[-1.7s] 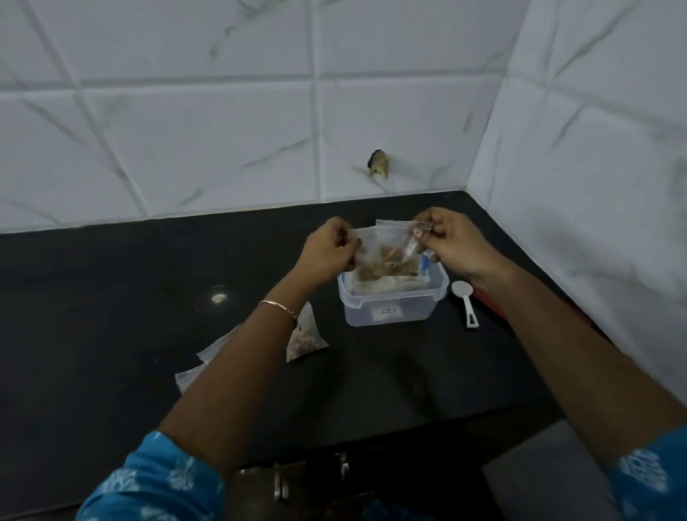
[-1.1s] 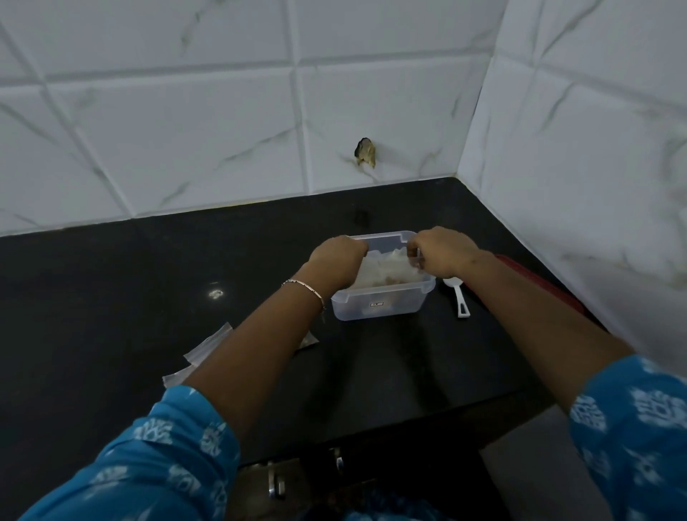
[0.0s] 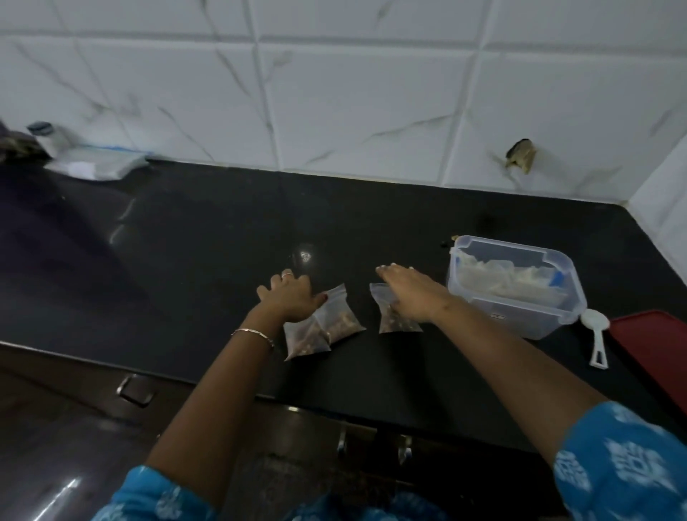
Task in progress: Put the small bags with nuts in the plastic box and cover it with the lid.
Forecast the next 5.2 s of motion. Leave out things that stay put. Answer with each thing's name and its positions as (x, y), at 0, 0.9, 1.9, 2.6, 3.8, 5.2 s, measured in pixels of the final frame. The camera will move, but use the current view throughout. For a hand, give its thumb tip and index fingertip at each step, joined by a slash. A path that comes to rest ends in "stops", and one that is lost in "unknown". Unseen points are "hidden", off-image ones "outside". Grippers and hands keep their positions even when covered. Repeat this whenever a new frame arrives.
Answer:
small bag of nuts: (338, 316) (347, 295) (495, 242) (502, 279) hidden hidden
small bag of nuts: (394, 312) (396, 310) (535, 256) (529, 285) hidden hidden
small bag of nuts: (306, 338) (306, 338) (306, 338) (306, 338) (303, 333) (516, 270)
left hand: (324, 293)/(305, 286) (338, 276)/(337, 274) (474, 216)/(475, 214) (479, 268)/(483, 266) (297, 334)/(283, 329) (484, 265)/(479, 247)
right hand: (394, 301)/(378, 262) (400, 300)/(395, 284) (546, 237)/(545, 234) (542, 265)/(538, 261) (323, 343)/(332, 306) (515, 274)/(517, 268)

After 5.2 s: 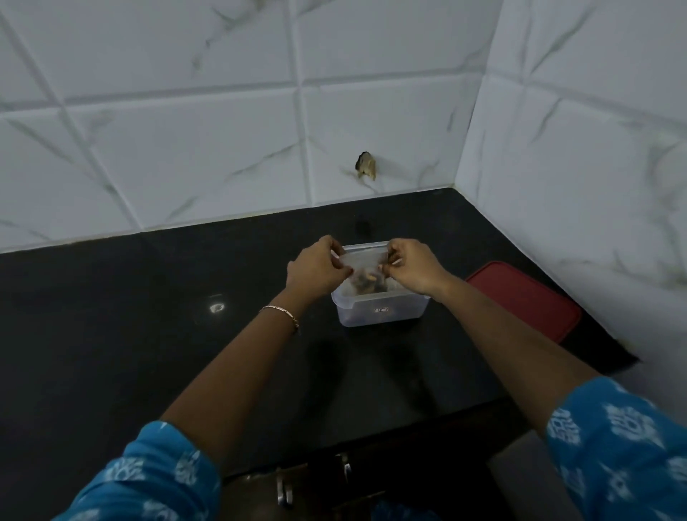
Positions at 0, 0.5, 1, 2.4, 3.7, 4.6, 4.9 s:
small bag of nuts: (366, 270) (367, 280) (361, 285) hidden hidden hidden hidden
red plastic lid: (525, 300) (525, 300) (525, 300) (525, 300) (532, 273) (383, 252) (379, 262)
left hand: (353, 270)/(344, 255) (356, 262)/(355, 256) (348, 276)/(348, 273) (382, 267)/(382, 247) (467, 303)/(467, 279) (334, 237)/(333, 235) (332, 249)/(330, 255)
right hand: (380, 269)/(380, 263) (374, 263)/(375, 256) (368, 280)/(362, 283) (427, 254)/(434, 254) (560, 297)/(561, 285) (418, 232)/(426, 227) (415, 242)/(420, 238)

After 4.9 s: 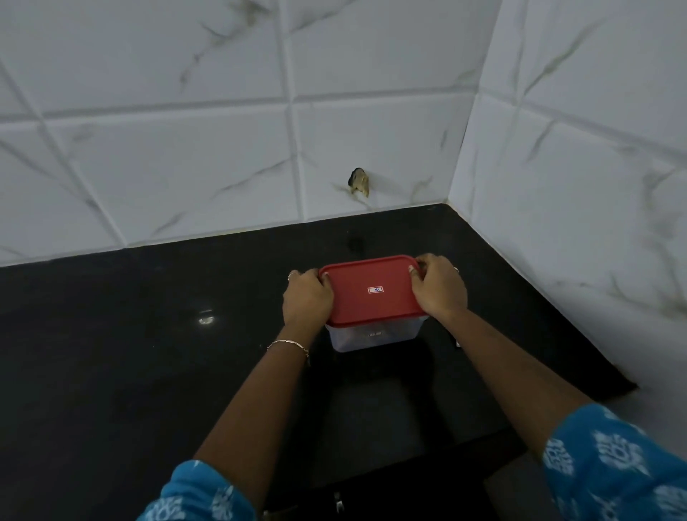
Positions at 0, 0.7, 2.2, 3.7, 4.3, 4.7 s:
clear plastic box: (375, 319) (375, 319) (375, 319) (378, 322) (355, 303) (325, 279)
red plastic lid: (374, 290) (375, 289) (376, 294) (377, 293) (353, 277) (322, 254)
left hand: (325, 271)/(322, 276) (326, 266)/(315, 273) (370, 251)/(362, 260) (347, 329)/(346, 306) (335, 318)/(348, 294) (308, 289)/(320, 259)
right hand: (410, 264)/(415, 260) (418, 265)/(416, 268) (374, 248)/(382, 265) (427, 321)/(425, 296) (394, 307)/(384, 287) (367, 288)/(355, 265)

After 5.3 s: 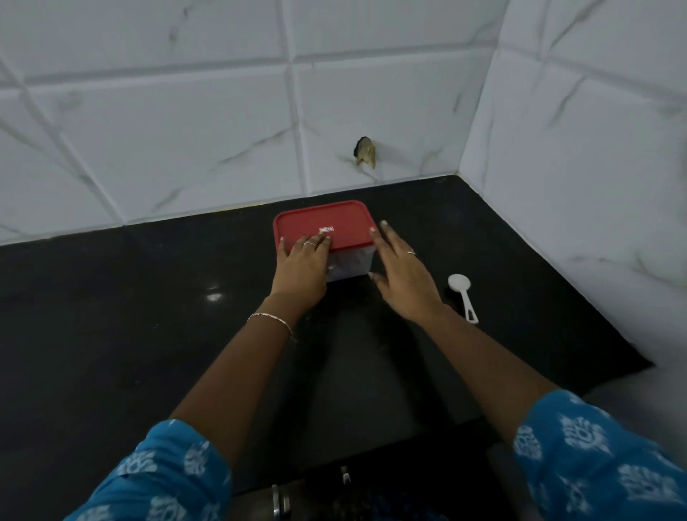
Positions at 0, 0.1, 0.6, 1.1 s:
white measuring spoon: (464, 295) (464, 295) (453, 286) (397, 265)
left hand: (325, 265)/(326, 232) (331, 273)/(329, 235) (353, 313)/(356, 293) (315, 310)/(309, 282)
right hand: (372, 272)/(374, 229) (403, 284)/(418, 245) (450, 304)/(456, 295) (401, 283)/(407, 275)

